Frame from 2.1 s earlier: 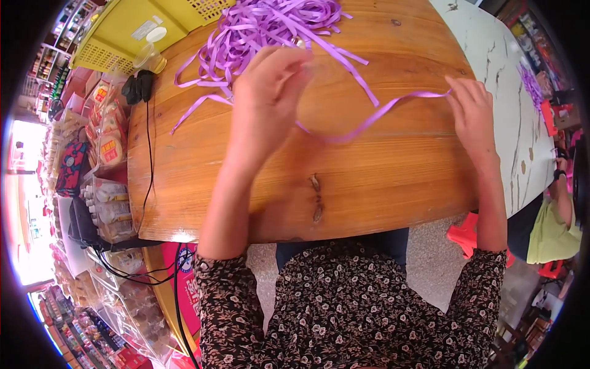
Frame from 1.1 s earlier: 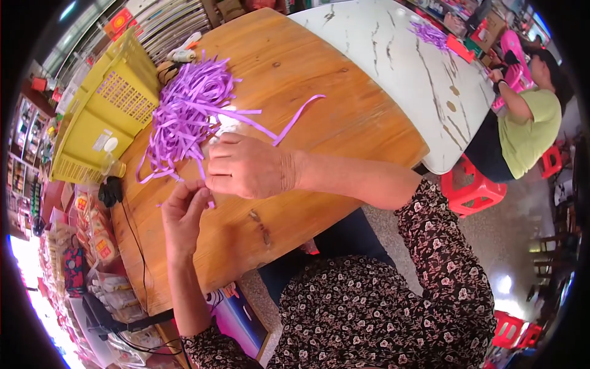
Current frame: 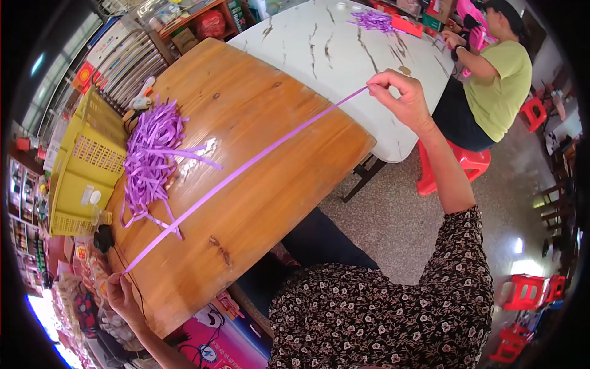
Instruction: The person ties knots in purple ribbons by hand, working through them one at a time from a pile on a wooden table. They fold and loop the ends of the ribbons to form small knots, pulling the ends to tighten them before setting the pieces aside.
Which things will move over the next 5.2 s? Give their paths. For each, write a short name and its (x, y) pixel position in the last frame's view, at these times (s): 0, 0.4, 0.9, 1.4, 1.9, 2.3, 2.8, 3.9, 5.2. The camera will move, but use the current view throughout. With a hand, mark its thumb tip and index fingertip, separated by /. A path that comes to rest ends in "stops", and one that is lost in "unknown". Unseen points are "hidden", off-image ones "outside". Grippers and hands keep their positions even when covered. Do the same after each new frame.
purple ribbon: (242, 170) (228, 169) (197, 197) (198, 237) (184, 241) (193, 232) (196, 233) stops
left hand: (122, 278)/(121, 276) (118, 290)/(117, 283) (111, 262)/(113, 257) (148, 245)/(144, 234) (166, 229)/(161, 221) (177, 216)/(175, 209) (181, 220)/(179, 214) stops
right hand: (371, 89)/(370, 86) (362, 78)/(353, 75) (369, 64)/(356, 52) (207, 172)/(191, 155) (174, 220)/(158, 208) (183, 207)/(172, 203) (184, 208)/(175, 207) (183, 214)/(172, 208) (185, 213)/(178, 210)

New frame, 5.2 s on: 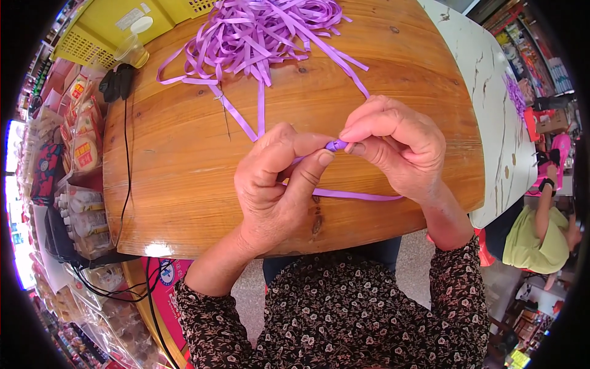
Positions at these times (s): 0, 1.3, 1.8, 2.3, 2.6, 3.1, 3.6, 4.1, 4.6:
purple ribbon: (355, 196) (353, 198) (358, 199) (355, 198) (359, 199) (364, 206) (366, 204) (357, 207) (368, 215)
left hand: (326, 153)/(330, 146) (328, 152)/(330, 147) (327, 148)/(330, 144) (324, 161)/(335, 149) (318, 172)/(333, 152) (328, 147)/(328, 141) (340, 153)/(344, 145) (342, 166)/(344, 159) (341, 192)/(354, 181)
right hand: (348, 148)/(350, 137) (341, 148)/(343, 134) (352, 150)/(346, 124) (356, 158)/(356, 144) (349, 160)/(352, 153) (352, 147)/(341, 115) (366, 157)/(368, 135) (365, 166)/(367, 156) (365, 193)/(363, 185)

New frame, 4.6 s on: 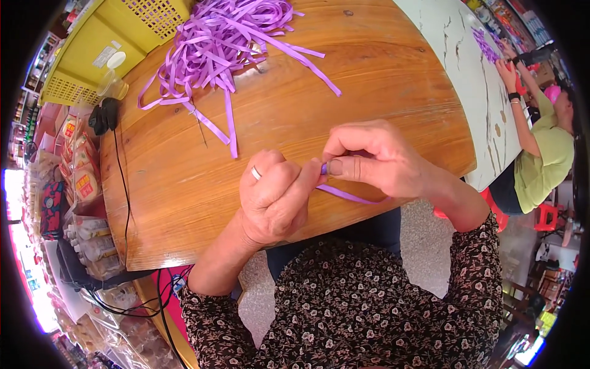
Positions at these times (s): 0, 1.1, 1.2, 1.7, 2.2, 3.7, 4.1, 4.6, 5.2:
purple ribbon: (345, 195) (393, 119) (436, 76) (462, 85) stops
purple ribbon: hidden hidden hidden hidden (253, 40) (322, 75) (315, 89) (322, 100) (316, 79)
left hand: (310, 175)/(315, 162) (281, 134)/(279, 107) (286, 141)/(294, 125) (294, 138)/(299, 127) (307, 144)/(311, 132) (320, 103)/(321, 88) (309, 105)/(308, 102) (305, 101)/(305, 98) (315, 96)/(313, 85)
right hand: (329, 171)/(328, 164) (500, 66)/(497, 56) (514, 66)/(511, 59) (393, 56)/(390, 45) (253, 38)/(260, 33) (338, 99)/(326, 85) (336, 106)/(333, 101) (339, 111)/(329, 109) (332, 94)/(316, 78)

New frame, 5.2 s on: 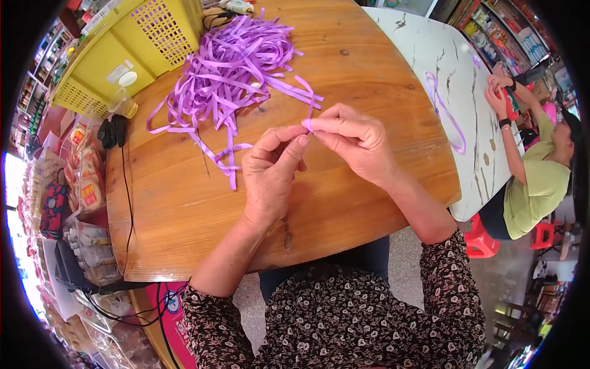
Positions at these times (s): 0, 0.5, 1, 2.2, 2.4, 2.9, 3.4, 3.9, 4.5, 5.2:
purple ribbon: (308, 124) (307, 132) (312, 139) (312, 142) (314, 141) (318, 143) (316, 142) (317, 143) (325, 149) (321, 143)
left hand: (306, 139)/(305, 129) (309, 140)/(308, 137) (309, 144)/(312, 143) (314, 146)/(311, 143) (315, 147)/(313, 142) (314, 150)/(314, 141) (310, 151)/(313, 142) (309, 148)/(310, 141) (319, 155)/(322, 147) (312, 150)/(314, 143)
right hand: (321, 137)/(308, 124) (318, 142)/(315, 132) (323, 148)/(316, 139) (327, 146)/(326, 139) (327, 145)/(327, 141) (331, 141)/(325, 141) (329, 143)/(323, 141) (331, 147)/(325, 139) (335, 147)/(338, 144) (345, 128)/(340, 120)

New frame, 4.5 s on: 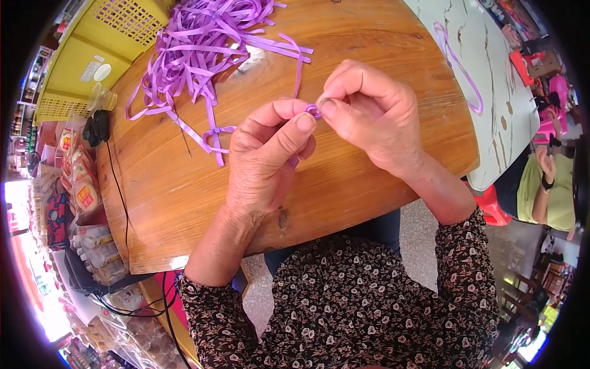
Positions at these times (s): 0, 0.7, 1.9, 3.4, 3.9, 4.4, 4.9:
purple ribbon: (313, 112) (308, 104) (296, 100) (301, 114) (305, 100) (291, 105) (305, 84)
left hand: (305, 120)/(309, 110) (296, 114)/(298, 105) (283, 103)/(283, 103) (203, 109)/(164, 90) (273, 112)/(270, 100) (256, 97)/(251, 66) (286, 88)/(287, 83)
right hand: (326, 108)/(328, 104) (338, 83)/(330, 73) (330, 91)/(324, 64) (324, 114)/(300, 91) (342, 93)/(327, 61) (326, 100)/(323, 91) (340, 85)/(327, 75)

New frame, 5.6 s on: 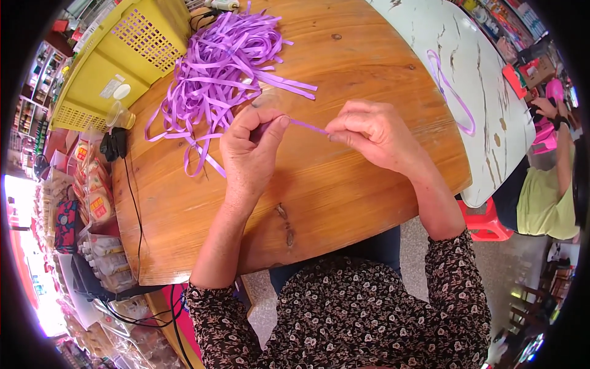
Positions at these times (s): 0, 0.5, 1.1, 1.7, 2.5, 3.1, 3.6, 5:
purple ribbon: (306, 125) (316, 117) (314, 135) (303, 139) (297, 149) (306, 123) (298, 144) (293, 155)
left hand: (284, 119)/(282, 119) (302, 130)/(304, 121) (305, 130)/(305, 111) (296, 140)/(298, 137) (295, 139)/(295, 133) (303, 136)/(303, 128) (290, 142)/(294, 142) (290, 149)/(289, 146)
right hand: (337, 139)/(331, 133) (343, 127)/(324, 112) (331, 131)/(320, 132) (323, 143)/(316, 135) (319, 157)/(301, 149) (326, 139)/(309, 120) (308, 151)/(301, 135) (315, 149)/(321, 142)

